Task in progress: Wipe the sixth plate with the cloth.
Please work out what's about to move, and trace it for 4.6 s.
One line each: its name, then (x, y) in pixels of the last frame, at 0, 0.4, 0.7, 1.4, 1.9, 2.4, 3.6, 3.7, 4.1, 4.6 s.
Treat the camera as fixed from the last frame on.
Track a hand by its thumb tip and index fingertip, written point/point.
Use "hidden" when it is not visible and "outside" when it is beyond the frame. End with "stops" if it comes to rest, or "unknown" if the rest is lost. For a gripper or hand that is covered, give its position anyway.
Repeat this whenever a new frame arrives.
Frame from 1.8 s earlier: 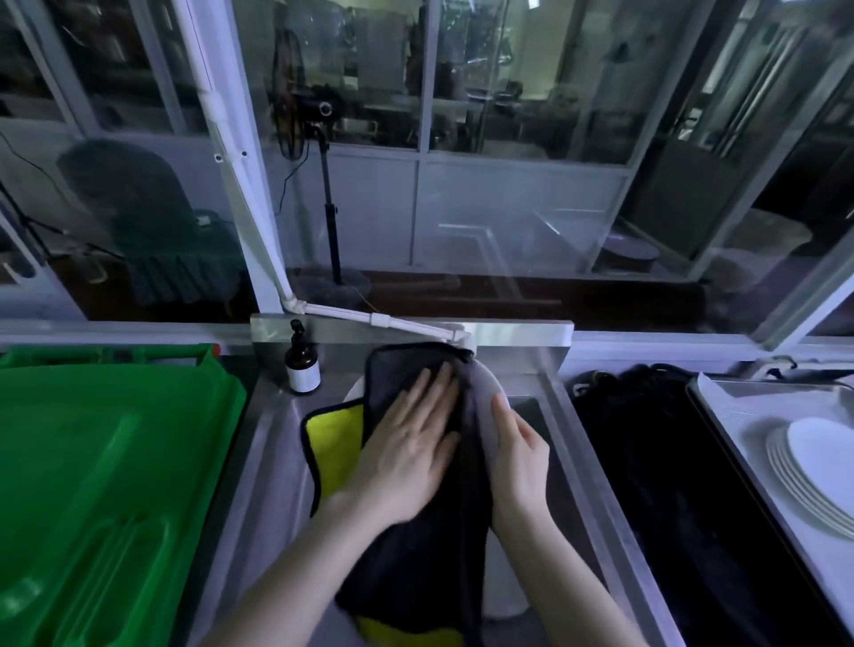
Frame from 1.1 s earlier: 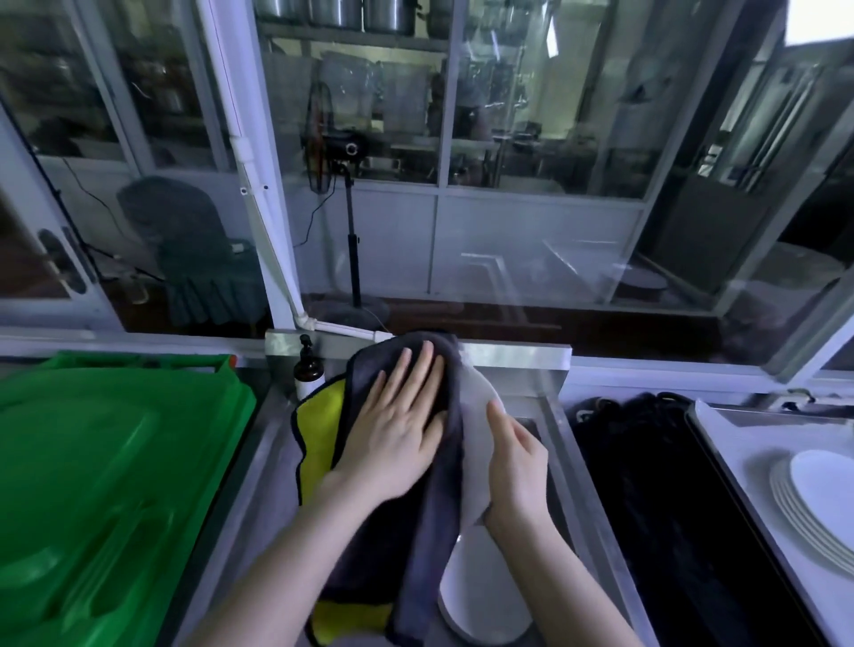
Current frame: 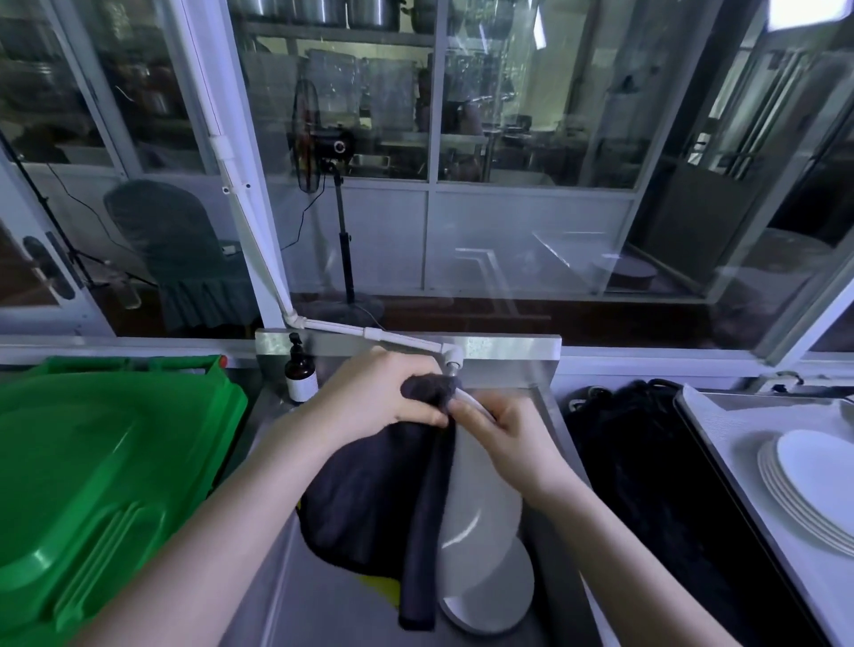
dark gray and yellow cloth: (384, 496) (401, 493) (380, 503) (408, 500) (385, 491) (388, 503) (392, 489) (390, 493) (405, 489) (401, 487)
round white plate: (447, 491) (448, 440) (456, 487) (449, 436) (461, 470) (454, 475) (443, 433) (461, 463) (449, 430) (454, 428)
left hand: (450, 416)/(437, 384) (393, 384)/(380, 394) (434, 414)/(421, 404) (385, 379)/(388, 388) (432, 405)/(419, 400) (418, 413)/(406, 409) (381, 384)/(374, 402) (422, 398)/(402, 405) (383, 390)/(381, 403) (386, 385)/(386, 389)
right hand: (452, 399)/(470, 437) (498, 383)/(514, 426) (463, 398)/(489, 431) (502, 372)/(530, 421) (435, 385)/(469, 408) (456, 392)/(496, 422) (487, 384)/(489, 378) (459, 391)/(489, 409) (499, 364)/(537, 410) (507, 364)/(548, 411)

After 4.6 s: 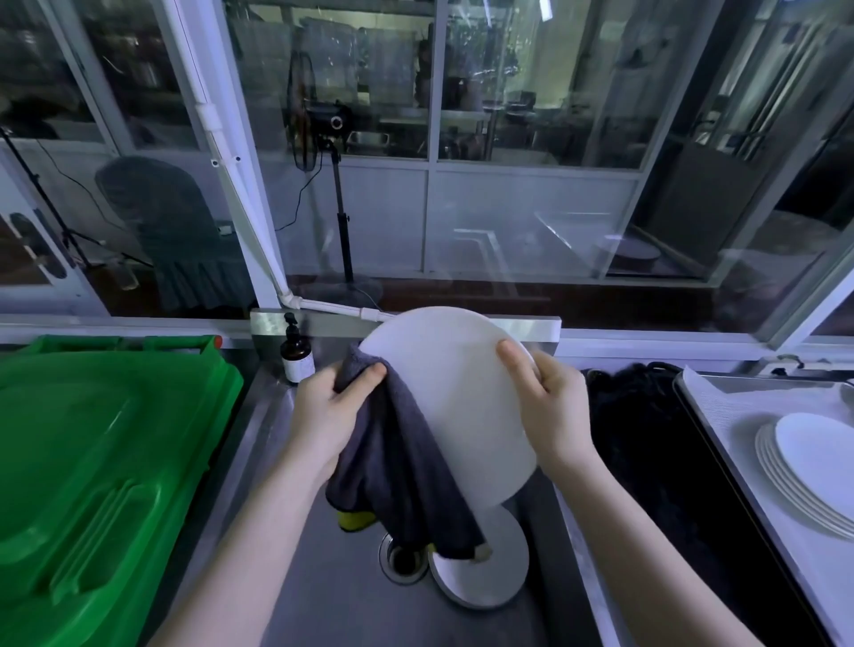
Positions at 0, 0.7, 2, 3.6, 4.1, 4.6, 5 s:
dark gray and yellow cloth: (394, 467) (409, 456) (384, 453) (407, 467) (350, 465) (403, 439) (387, 367)
round white plate: (448, 408) (435, 371) (433, 389) (422, 380) (423, 394) (419, 378) (442, 402)
left hand: (379, 363)/(379, 368) (361, 355)/(365, 369) (369, 347)/(369, 358) (355, 378)/(362, 392) (349, 355)/(352, 367) (359, 370)/(366, 352) (435, 354)/(422, 294)
right hand: (503, 343)/(544, 391) (513, 351)/(497, 385) (483, 330)/(512, 383) (508, 363)/(477, 384) (453, 448)/(420, 420) (429, 396)/(444, 432) (473, 345)/(440, 393)

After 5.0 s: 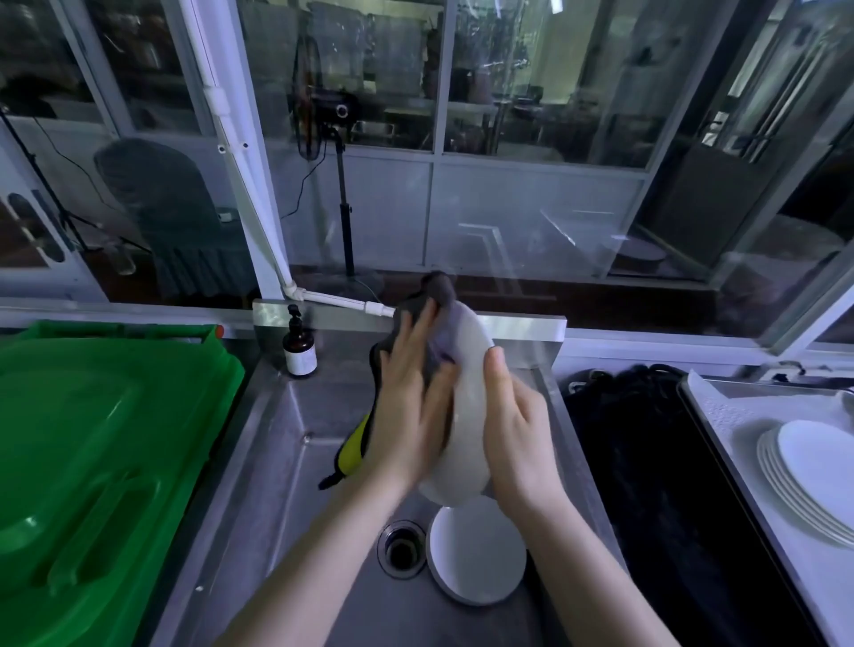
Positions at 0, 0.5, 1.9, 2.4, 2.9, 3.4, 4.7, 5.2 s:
dark gray and yellow cloth: (400, 367) (404, 450) (428, 412) (434, 417) (427, 471) (414, 399) (417, 427) (479, 502)
round white plate: (456, 404) (454, 423) (476, 359) (466, 365) (465, 392) (474, 386) (480, 371) (514, 405)
left hand: (450, 355)/(439, 293) (426, 346)/(428, 295) (494, 453)/(492, 383) (485, 457)/(500, 393) (414, 344)/(406, 298) (457, 381)/(450, 321) (459, 429)/(457, 369) (460, 374)/(464, 353)
right hand: (492, 348)/(453, 395) (493, 362)/(458, 413) (565, 325)/(519, 336) (543, 314)/(496, 331) (523, 335)/(477, 360) (526, 336)/(485, 367) (565, 329)/(514, 341) (520, 387)/(547, 439)

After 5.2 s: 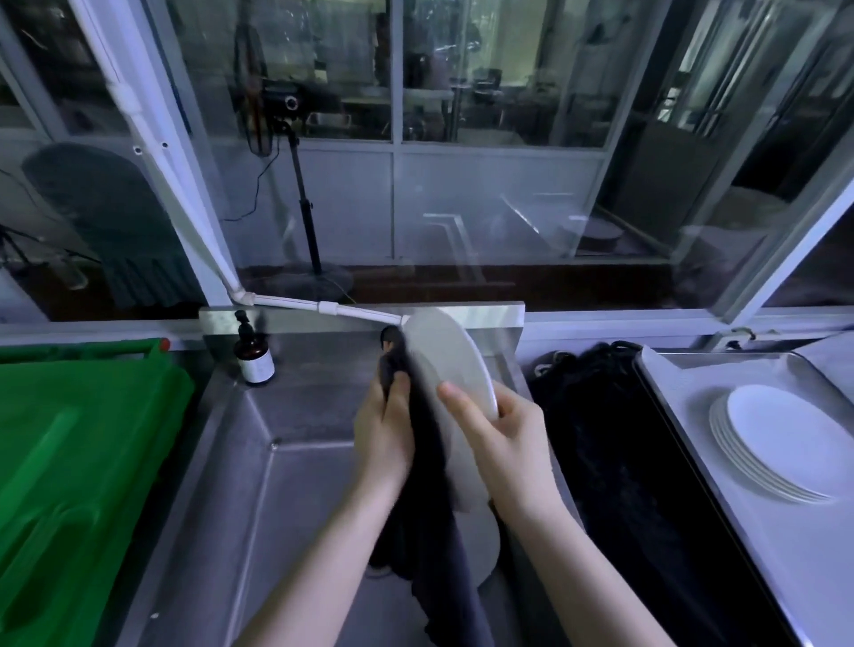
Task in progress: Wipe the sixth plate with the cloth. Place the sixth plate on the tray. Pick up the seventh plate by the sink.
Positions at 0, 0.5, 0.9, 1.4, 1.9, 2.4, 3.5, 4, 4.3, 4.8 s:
dark gray and yellow cloth: (424, 500) (455, 509) (522, 518) (624, 536) (733, 513) (737, 494) (727, 500) (642, 506) (506, 532) (418, 563)
round white plate: (451, 400) (516, 421) (569, 421) (704, 466) (797, 463) (772, 449) (756, 446) (777, 432) stops
left hand: (399, 372)/(404, 350) (463, 389)/(460, 405) (519, 419)/(506, 424) (653, 442)/(633, 448) (756, 458)/(744, 458) (755, 439)/(743, 443) (741, 439)/(726, 452) (641, 433)/(637, 443) (509, 451)/(501, 464) (426, 498)/(412, 506)
right hand: (448, 383)/(478, 433) (539, 466)/(502, 436) (686, 469)/(685, 424) (842, 525)/(836, 510) outside outside outside (745, 462)/(739, 448) (599, 497)/(590, 481) (506, 532)/(502, 503)

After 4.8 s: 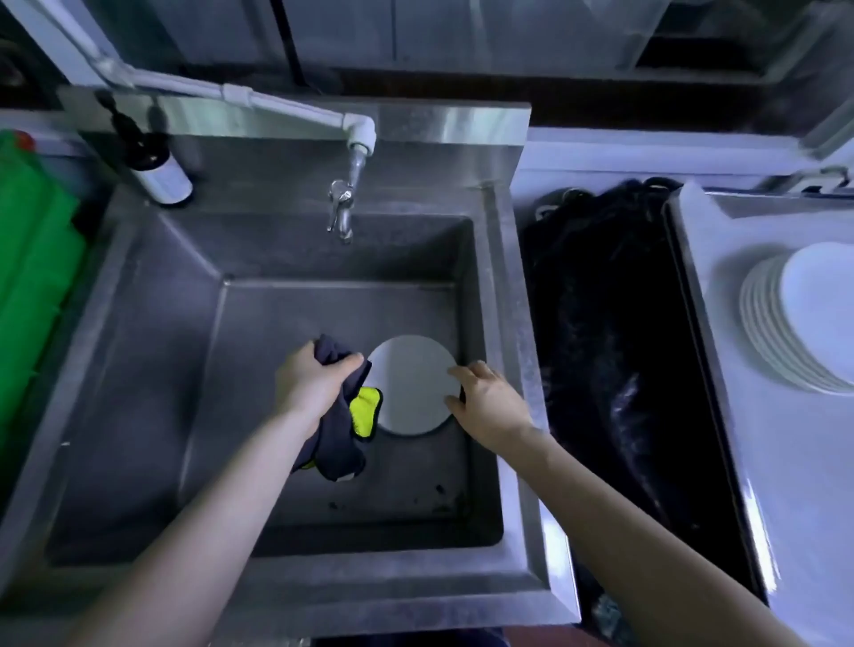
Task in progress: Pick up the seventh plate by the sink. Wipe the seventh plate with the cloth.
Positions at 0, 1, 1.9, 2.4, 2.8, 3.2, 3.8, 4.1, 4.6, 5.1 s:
dark gray and yellow cloth: (339, 420) (366, 424) (315, 405) (173, 403) outside (18, 331) (111, 321) (155, 364) (128, 260) (156, 357)
round white plate: (410, 384) (408, 379) (373, 361) (319, 317) (226, 319) (146, 285) (156, 241) (169, 249) (172, 245) (202, 239)
left hand: (355, 355)/(339, 362) (377, 395)/(368, 388) (324, 373)/(322, 362) (136, 326)/(150, 311) (57, 298)/(81, 185) (128, 438)/(196, 359) (142, 384)/(194, 304) (160, 225)/(163, 131) (232, 268)/(256, 168) (232, 302)/(244, 189)
right hand: (449, 394)/(453, 364) (431, 393)/(450, 367) (412, 351)/(426, 318) (384, 279)/(375, 257) (309, 265)/(270, 281) (240, 236)/(196, 256) (276, 160)/(231, 223) (286, 161)/(270, 242) (321, 165)/(256, 214) (349, 141)/(292, 219)

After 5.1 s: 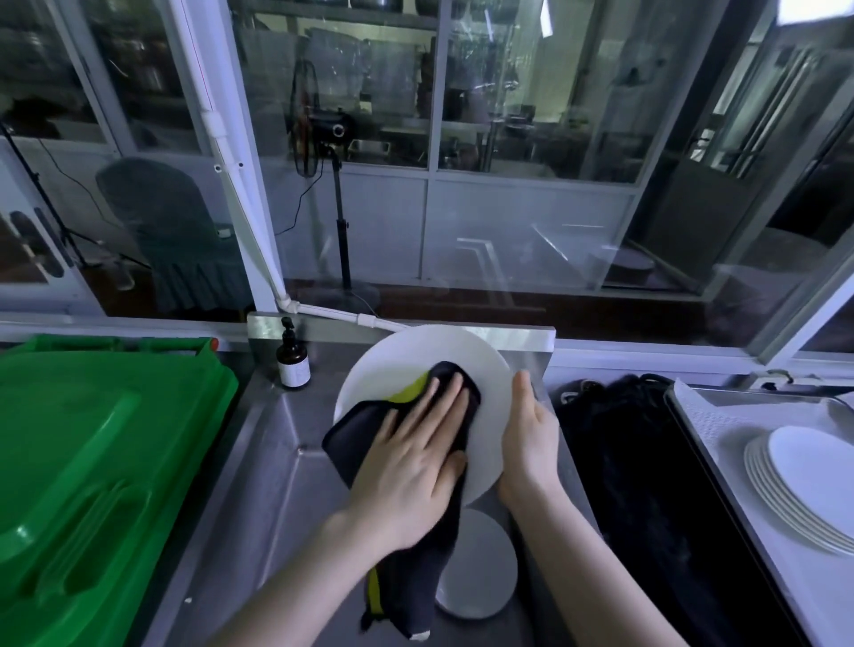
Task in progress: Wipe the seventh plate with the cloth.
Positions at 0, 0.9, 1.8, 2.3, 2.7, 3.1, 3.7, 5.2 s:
dark gray and yellow cloth: (407, 487) (398, 514) (396, 506) (367, 496) (378, 512) (387, 512) (387, 502) (425, 498)
round white plate: (424, 416) (460, 481) (443, 421) (461, 472) (447, 458) (434, 429) (458, 465) (443, 414)
left hand: (459, 452)/(463, 391) (441, 412)/(431, 393) (375, 388)/(380, 386) (422, 401)/(423, 384) (382, 398)/(377, 396) (358, 398)/(361, 399) (395, 394)/(397, 377) (368, 386)/(370, 387)
right hand: (516, 370)/(480, 406) (483, 389)/(476, 428) (521, 369)/(524, 423) (448, 381)/(492, 400) (487, 385)/(514, 433) (505, 374)/(497, 421) (470, 377)/(523, 414) (511, 376)/(499, 417)

